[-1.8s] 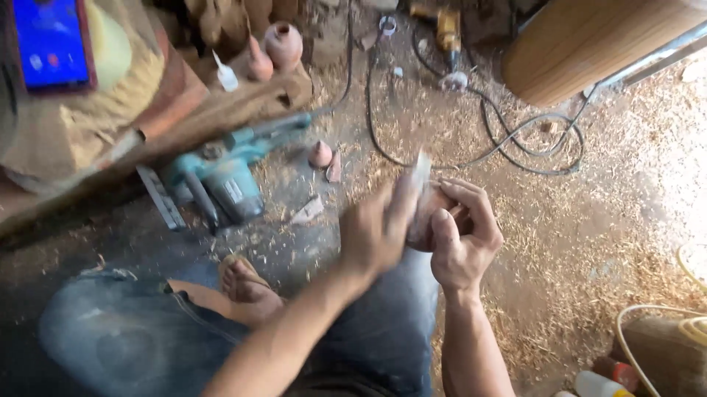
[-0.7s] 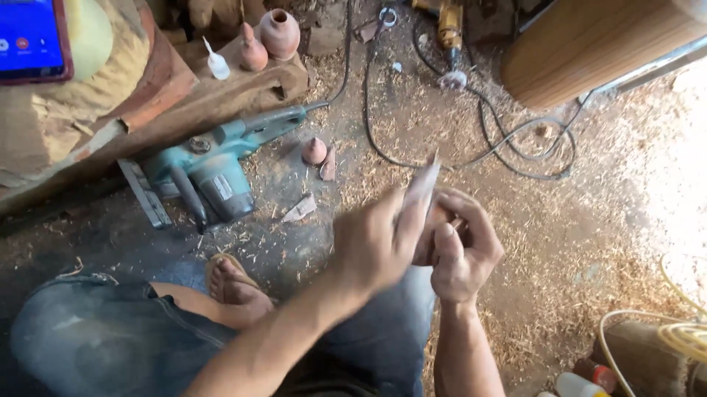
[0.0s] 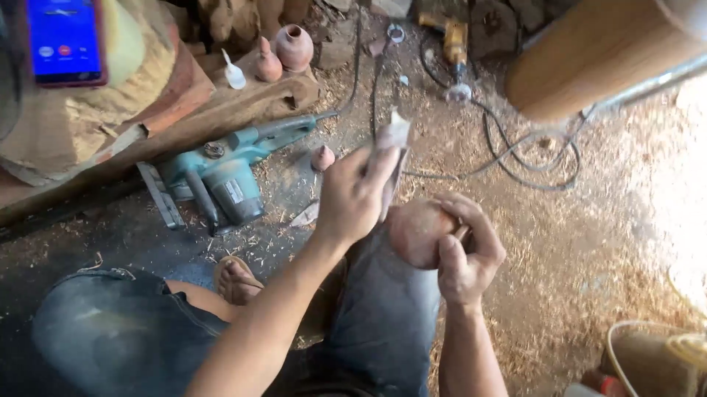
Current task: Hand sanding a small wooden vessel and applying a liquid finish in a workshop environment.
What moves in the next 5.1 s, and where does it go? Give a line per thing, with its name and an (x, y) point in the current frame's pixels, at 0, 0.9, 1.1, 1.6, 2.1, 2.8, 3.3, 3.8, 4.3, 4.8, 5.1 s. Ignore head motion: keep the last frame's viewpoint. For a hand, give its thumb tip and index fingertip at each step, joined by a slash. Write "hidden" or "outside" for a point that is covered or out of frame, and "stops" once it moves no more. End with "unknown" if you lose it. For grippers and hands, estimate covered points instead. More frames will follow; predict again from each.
round reddish wooden vessel: (422, 234) (439, 219) (438, 231) (430, 232) (431, 241) (437, 232) (435, 226) (432, 226) (418, 240) (433, 252) (429, 236)
folded sandpaper: (392, 154) (427, 204) (426, 197) (441, 255) (414, 175) (439, 238) (443, 235) (412, 232) (392, 162) (398, 221) (401, 229)
left hand: (397, 146)/(393, 191) (423, 215)/(420, 192) (423, 195)/(406, 216) (439, 269)/(424, 283) (428, 167)/(406, 199) (459, 229)/(444, 235) (435, 238)/(437, 209) (419, 248)/(418, 217) (401, 168)/(383, 193) (397, 218)/(391, 262) (406, 252)/(413, 224)
right hand: (442, 234)/(445, 202) (448, 223)/(459, 200) (455, 229)/(471, 208) (469, 237)/(472, 215) (462, 234)/(463, 221) (462, 231)/(462, 218) (462, 229)/(462, 217) (449, 223)/(451, 215) (450, 230)/(452, 218) (463, 258)/(454, 221) (445, 229)/(450, 212)

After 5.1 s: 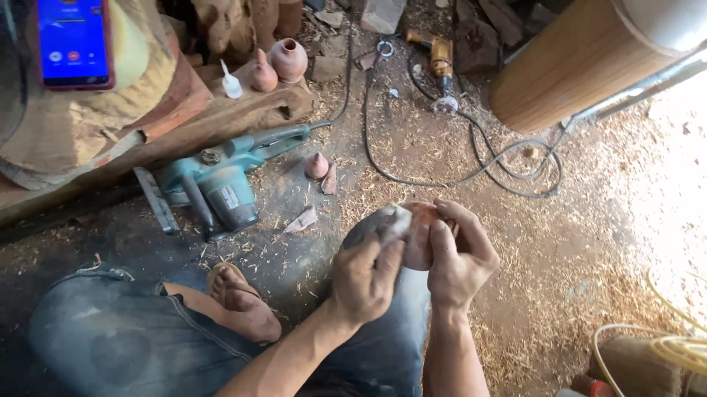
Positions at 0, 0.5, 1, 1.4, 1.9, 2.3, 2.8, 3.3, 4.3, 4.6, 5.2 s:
round reddish wooden vessel: (420, 234) (424, 220) (419, 221) (423, 218) (418, 216) (410, 220) (421, 221) (430, 220) (424, 219) (422, 218) (422, 212)
folded sandpaper: (393, 225) (401, 205) (394, 187) (402, 208) (406, 215) (394, 178) (402, 191) (417, 205) (409, 208) (405, 206) (414, 209)
left hand: (398, 246)/(404, 220) (405, 210)/(409, 226) (398, 192)/(393, 217) (409, 207)/(409, 234) (428, 222)/(424, 207) (397, 179)/(390, 200) (406, 185)/(395, 228) (425, 209)/(420, 189) (411, 208)/(400, 187) (414, 208)/(404, 183) (418, 221)/(420, 196)
right hand: (434, 227)/(438, 210) (439, 212)/(442, 197) (438, 211)/(441, 195) (437, 204)/(438, 187) (433, 206)/(431, 193) (429, 210)/(425, 197) (442, 214)/(443, 183) (447, 208)/(431, 196) (446, 201)/(431, 196) (447, 198)/(431, 193) (455, 185)/(435, 181)

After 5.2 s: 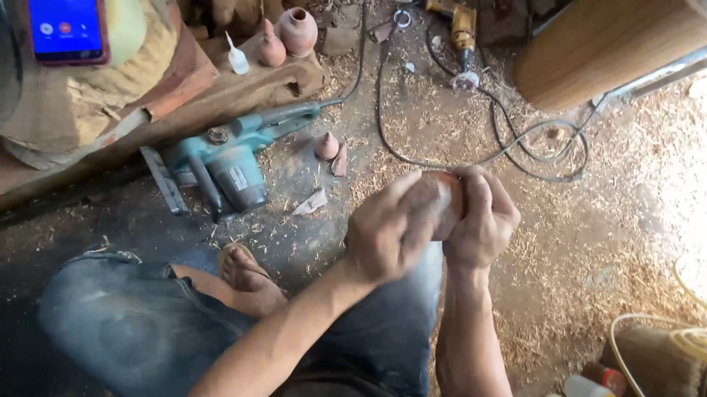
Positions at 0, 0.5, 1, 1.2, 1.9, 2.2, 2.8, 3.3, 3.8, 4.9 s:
round reddish wooden vessel: (437, 204) (435, 212) (418, 210) (422, 208) (431, 209) (426, 220) (449, 229) (447, 230) (437, 222) (434, 203)
folded sandpaper: (429, 202) (421, 180) (412, 155) (411, 181) (424, 162) (397, 199) (417, 220) (416, 219) (402, 211) (434, 211)
left hand: (433, 214)/(436, 189) (425, 188)/(415, 179) (420, 157)/(402, 179) (416, 187)/(407, 183) (427, 159)/(409, 171) (398, 197)/(405, 217) (424, 226)/(429, 215) (425, 223)/(417, 226) (411, 215)/(413, 216) (445, 217)/(433, 209)
right hand: (474, 176)/(453, 172) (462, 183)/(442, 176) (441, 186)/(435, 185) (441, 188)/(435, 186) (458, 187)/(448, 199) (474, 218)/(455, 194) (496, 242)/(471, 207) (410, 271)/(462, 200) (484, 218)/(453, 181) (465, 203)/(458, 189)

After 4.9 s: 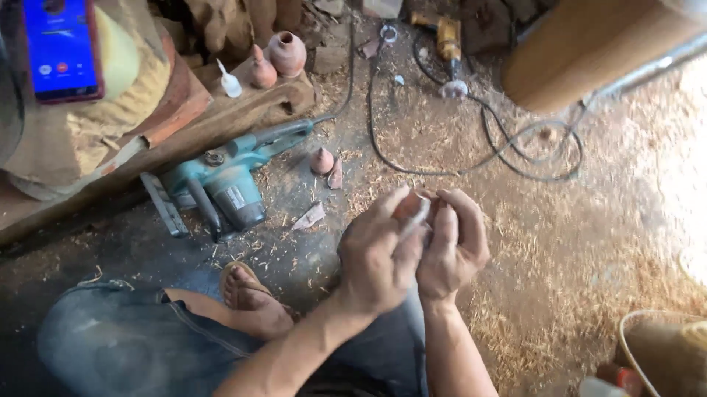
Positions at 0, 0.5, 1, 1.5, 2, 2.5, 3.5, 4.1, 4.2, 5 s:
round reddish wooden vessel: (415, 212) (425, 219) (415, 221) (413, 214) (419, 224) (419, 229) (404, 227) (411, 231) (401, 235) (407, 212)
folded sandpaper: (413, 221) (406, 211) (393, 181) (403, 211) (406, 178) (399, 189) (354, 152) (318, 202) (323, 214) (406, 220)
left hand: (423, 225)/(412, 219) (407, 218)/(400, 186) (395, 175)/(392, 207) (411, 213)/(415, 188) (410, 165)/(399, 206) (413, 192)/(392, 217) (365, 149)/(369, 174) (331, 206)/(308, 185) (332, 210)/(333, 224) (420, 223)/(410, 202)
right hand: (446, 210)/(437, 196) (453, 204)/(442, 192) (442, 206)/(435, 194) (433, 207)/(428, 196) (448, 209)/(441, 196) (451, 215)/(439, 195) (440, 224)/(442, 194) (421, 226)/(441, 201) (389, 259)/(426, 205) (437, 209)/(429, 198)

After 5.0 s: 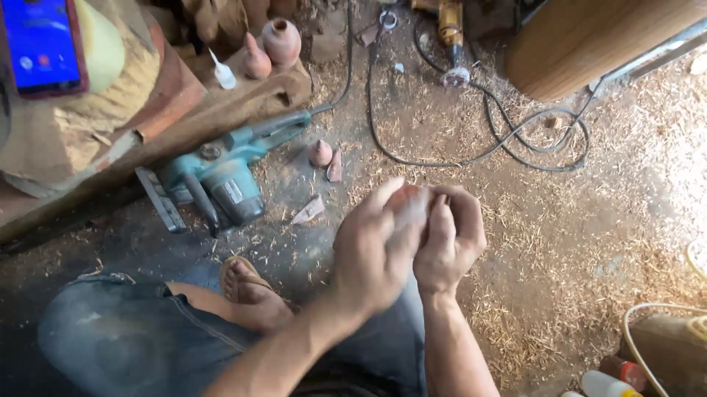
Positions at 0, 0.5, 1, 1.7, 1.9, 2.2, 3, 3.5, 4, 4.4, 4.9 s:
round reddish wooden vessel: (411, 206) (408, 225) (408, 223) (422, 211) (415, 225) (420, 224) (369, 249) (312, 266) (301, 259) (352, 128) (364, 95)
folded sandpaper: (409, 215) (388, 195) (375, 191) (392, 202) (383, 188) (373, 209) (261, 212) (166, 145) outside (260, 204) (292, 149)
left hand: (423, 219)/(413, 197) (401, 183)/(393, 204) (396, 183)/(382, 190) (418, 202)/(397, 180) (412, 181)/(390, 207) (409, 205)/(394, 194) (301, 233)/(342, 208) (220, 253)/(238, 216) (214, 214)/(261, 215) (290, 208)/(294, 219) (255, 123)/(214, 116)
right hand: (442, 204)/(434, 192) (413, 220)/(416, 196) (426, 202)/(423, 189) (437, 197)/(433, 187) (425, 210)/(421, 193) (419, 225)/(424, 197) (413, 232)/(390, 213) (371, 256)/(334, 228) (300, 326)/(329, 212) (356, 177)/(370, 93) (349, 130)/(389, 67)

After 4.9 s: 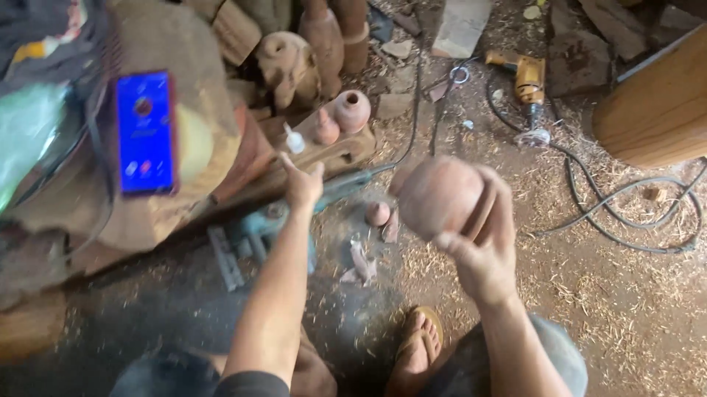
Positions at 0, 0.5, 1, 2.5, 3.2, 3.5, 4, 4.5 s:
round reddish wooden vessel: (441, 198) (432, 222) (383, 257) (388, 265) stops
small white squeeze bottle: (294, 141) (298, 144) (266, 263) (307, 282) (310, 280) (309, 280) (303, 279) (270, 258)
left hand: (319, 164)/(282, 155) (305, 149)/(291, 151) (305, 299)/(293, 254) (325, 312)/(314, 273) (328, 309)/(316, 273) (332, 312)/(318, 272) (328, 309)/(315, 272) (304, 295)/(286, 259)
right hand: (421, 239)/(471, 168) (417, 262)/(467, 189) (377, 304)/(410, 226) (380, 313)/(415, 235) (379, 315)/(412, 235) (379, 316)/(415, 234) (378, 314)/(414, 233) (387, 315)/(416, 233)

